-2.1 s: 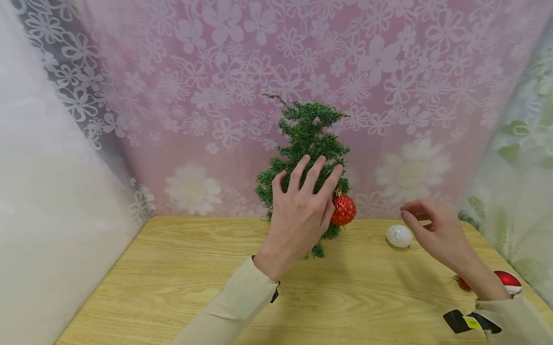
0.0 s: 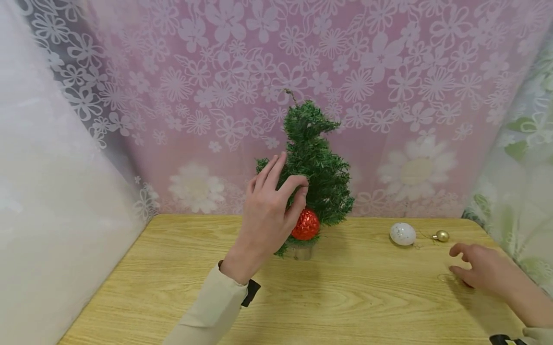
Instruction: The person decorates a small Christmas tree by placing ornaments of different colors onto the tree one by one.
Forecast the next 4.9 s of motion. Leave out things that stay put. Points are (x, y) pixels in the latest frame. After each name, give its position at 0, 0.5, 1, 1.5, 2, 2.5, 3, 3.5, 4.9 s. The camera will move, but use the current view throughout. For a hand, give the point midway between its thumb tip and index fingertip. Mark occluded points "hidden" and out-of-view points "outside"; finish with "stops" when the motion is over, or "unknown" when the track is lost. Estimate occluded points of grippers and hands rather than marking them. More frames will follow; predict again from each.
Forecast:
small green Christmas tree: (308, 177) (304, 177) (300, 178) (297, 178) stops
large textured red ball ornament: (304, 225) (288, 223) (265, 216) (254, 211) (250, 207) (248, 203) stops
small dark red ball ornament: hidden hidden (462, 278) (441, 258) (428, 242) (411, 241) (398, 243) (373, 246) (354, 267)
left hand: (311, 186) (291, 185) (272, 179) (262, 174) (259, 173) (259, 183) (310, 230) (342, 263) (322, 248)

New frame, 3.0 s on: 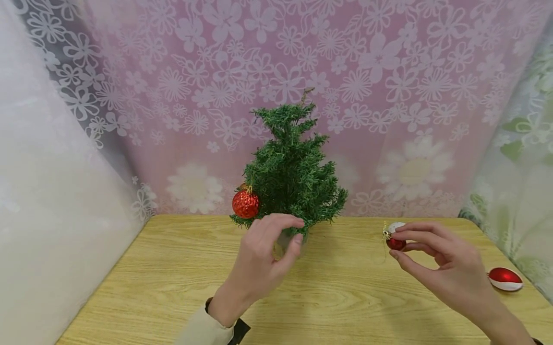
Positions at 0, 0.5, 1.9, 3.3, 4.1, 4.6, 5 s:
small dark red ball ornament: (396, 242) (370, 246) (352, 268) (334, 276) (333, 269) (322, 245) (312, 227)
left hand: (308, 230) (340, 263) (320, 248) (323, 254) (315, 252) (307, 224) (301, 201)
right hand: (398, 248) (374, 251) (349, 269) (340, 267) (345, 259) (337, 228) (328, 208)

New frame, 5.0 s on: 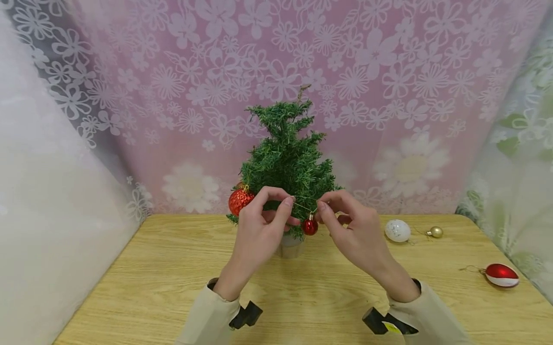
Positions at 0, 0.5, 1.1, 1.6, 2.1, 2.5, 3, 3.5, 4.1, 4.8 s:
small green Christmas tree: (288, 174) (288, 174) (288, 174) (288, 175) (291, 176) (295, 178) (297, 179) (296, 179) (294, 179) (299, 178)
large textured red ball ornament: (241, 202) (241, 202) (241, 202) (241, 202) (241, 199) (244, 188) (249, 180) (253, 176) (259, 169) (266, 168)
small dark red ball ornament: (309, 226) (307, 223) (311, 234) (310, 237) (301, 243) (276, 246) (260, 242) (252, 235) (244, 226) (251, 223)
left hand: (298, 200) (301, 194) (308, 198) (314, 198) (305, 205) (285, 209) (272, 205) (265, 199) (259, 193) (265, 193)
right hand: (325, 207) (319, 202) (324, 219) (359, 221) (371, 225) (379, 222) (403, 218) (407, 220) (395, 226) (395, 231)

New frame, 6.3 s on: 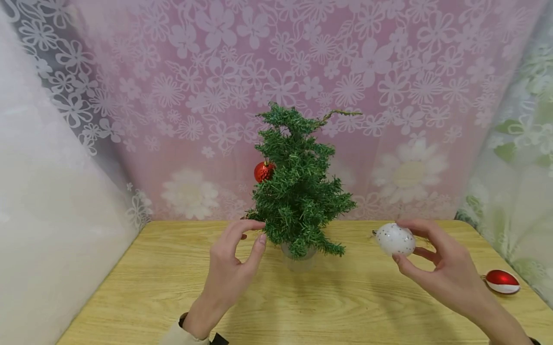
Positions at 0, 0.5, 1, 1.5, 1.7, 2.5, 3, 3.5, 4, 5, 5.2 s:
white speckled ball ornament: (395, 241) (390, 245) (378, 250) (363, 264) (358, 268) (348, 283) (349, 284) (354, 284) (354, 295) (326, 299) (325, 290)
left hand: (271, 230) (297, 258) (311, 263) (318, 269) (320, 271) (328, 283) (320, 278) (314, 276) (324, 285) (320, 277) (319, 268)
right hand: (401, 242) (396, 251) (385, 259) (372, 271) (368, 275) (359, 288) (358, 290) (354, 294) (340, 293) (336, 279) (334, 268)

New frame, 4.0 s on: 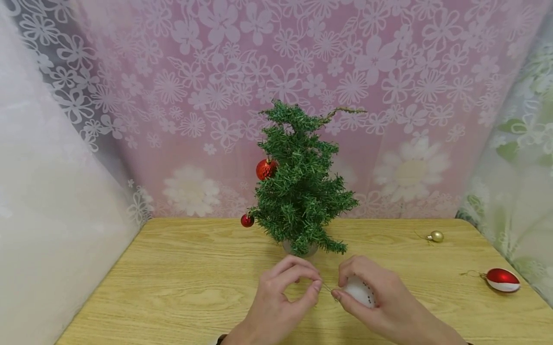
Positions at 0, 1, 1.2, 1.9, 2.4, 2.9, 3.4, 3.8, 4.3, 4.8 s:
large textured red ball ornament: (266, 169) (266, 169) (266, 169) (266, 169) (266, 169) (266, 169) (266, 169) (266, 169) (272, 165) (280, 160)
small dark red ball ornament: (247, 220) (247, 220) (247, 220) (247, 220) (247, 220) (247, 220) (247, 220) (247, 220) (241, 208) (242, 200)
white speckled ball ornament: (357, 293) (329, 297) (327, 288) (322, 254) (322, 241) (318, 251) (324, 250) (324, 252) (300, 256) (282, 257)
left hand: (326, 283) (323, 275) (322, 266) (316, 217) (314, 206) (315, 210) (321, 204) (321, 208) (303, 213) (286, 215)
right hand: (343, 291) (339, 276) (337, 266) (330, 221) (326, 208) (325, 220) (347, 227) (366, 230) (389, 233) (406, 238)

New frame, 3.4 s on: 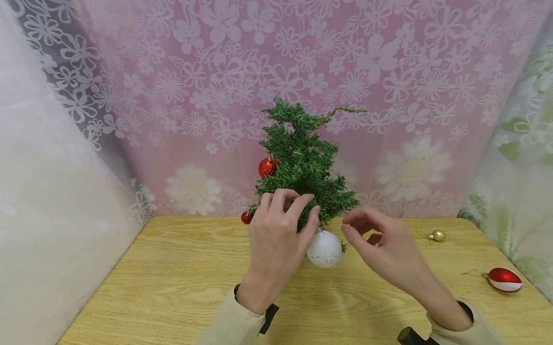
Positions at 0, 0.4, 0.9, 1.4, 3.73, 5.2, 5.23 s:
large textured red ball ornament: (269, 169) (269, 169) (273, 164) (280, 159) (319, 152) stops
small dark red ball ornament: (246, 218) (246, 218) (241, 207) (243, 199) (265, 177) stops
white speckled ball ornament: (324, 249) (324, 251) (301, 255) (283, 256) (263, 230) stops
red and white ball ornament: (505, 280) (505, 280) (505, 280) (505, 280) (490, 281) (419, 245) (417, 245)
left hand: (321, 203) (321, 207) (303, 212) (287, 214) (276, 191) (290, 236) (291, 237)
right hand: (348, 226) (366, 229) (390, 233) (407, 237) (479, 278) (420, 251) (419, 251)

